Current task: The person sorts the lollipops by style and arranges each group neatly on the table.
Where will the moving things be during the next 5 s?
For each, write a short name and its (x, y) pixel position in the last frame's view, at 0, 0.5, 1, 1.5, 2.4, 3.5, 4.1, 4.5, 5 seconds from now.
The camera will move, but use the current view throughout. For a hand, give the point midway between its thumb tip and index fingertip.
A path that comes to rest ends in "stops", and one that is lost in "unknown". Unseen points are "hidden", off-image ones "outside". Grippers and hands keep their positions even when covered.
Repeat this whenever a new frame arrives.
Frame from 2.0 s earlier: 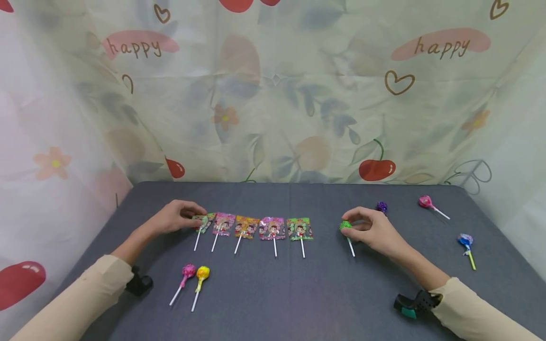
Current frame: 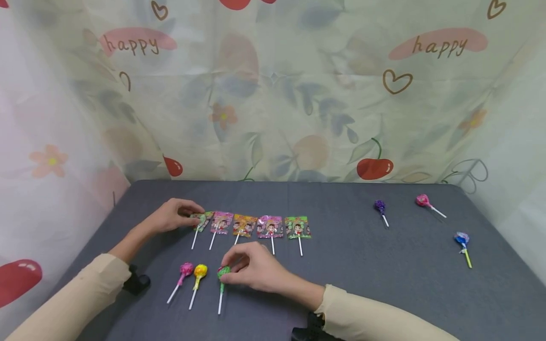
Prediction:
right hand: (225, 270) (221, 271) (221, 269) (221, 269) (263, 253) (367, 210) (381, 200) (373, 202) (373, 204)

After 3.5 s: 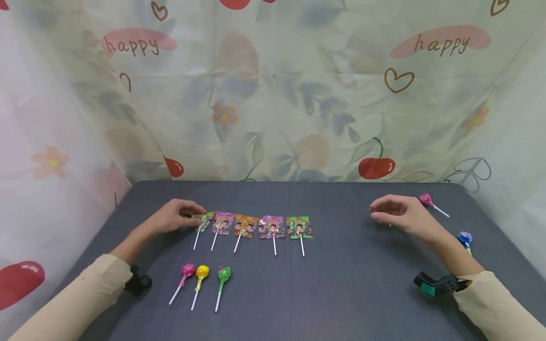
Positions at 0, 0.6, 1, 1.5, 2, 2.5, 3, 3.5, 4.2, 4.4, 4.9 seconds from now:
purple round lollipop: (383, 208) (383, 208) (383, 207) (382, 206) (379, 206) (358, 223) (329, 241) (300, 266) (253, 277) (247, 277) (243, 277)
right hand: (369, 210) (383, 200) (375, 201) (375, 204) (371, 203) (351, 217) (323, 234) (297, 257) (252, 270) (247, 269) (243, 269)

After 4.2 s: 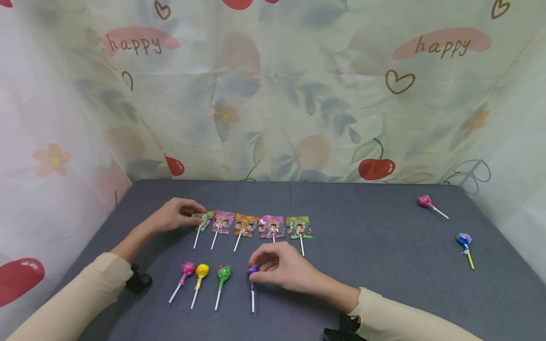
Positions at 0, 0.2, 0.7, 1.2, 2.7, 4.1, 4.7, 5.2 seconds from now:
right hand: (252, 269) (247, 268) (243, 268) (243, 271) (244, 269) (246, 268) (285, 259) (343, 241)

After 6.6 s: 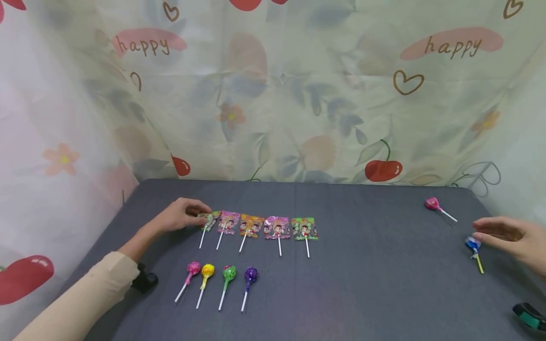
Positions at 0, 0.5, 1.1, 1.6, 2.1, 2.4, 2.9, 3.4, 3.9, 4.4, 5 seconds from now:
blue lollipop with yellow stick: (475, 248) (474, 247) (474, 247) (452, 238) (414, 234) (391, 239) (362, 251) (330, 267) (310, 279) (295, 284) (280, 286)
right hand: (465, 226) (459, 232) (459, 239) (439, 230) (405, 227) (386, 231) (360, 245) (329, 261) (307, 272) (294, 278) (278, 280)

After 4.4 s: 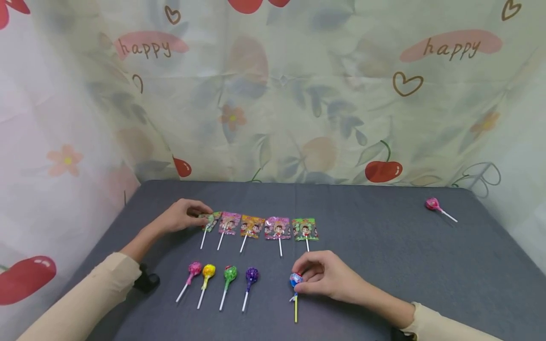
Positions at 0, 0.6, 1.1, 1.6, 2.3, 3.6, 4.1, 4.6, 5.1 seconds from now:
blue lollipop with yellow stick: (295, 284) (281, 286) (271, 283) stops
right hand: (294, 278) (279, 280) (268, 277) (271, 278) (300, 265) (412, 217) (430, 205) (429, 200) (421, 201)

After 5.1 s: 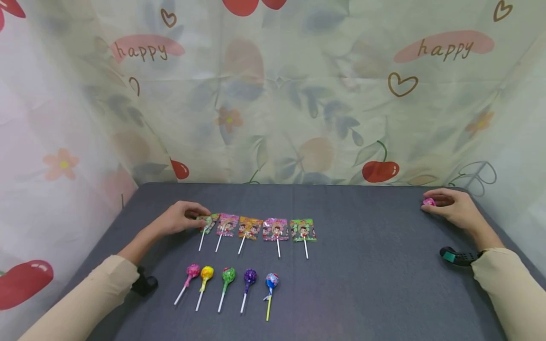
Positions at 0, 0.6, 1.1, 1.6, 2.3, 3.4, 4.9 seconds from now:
pink round lollipop: (431, 204) (429, 203) (418, 205) (401, 211) (366, 227) (306, 275) (296, 286)
right hand: (418, 201) (417, 201) (407, 203) (393, 208) (361, 223) (305, 268) (292, 277)

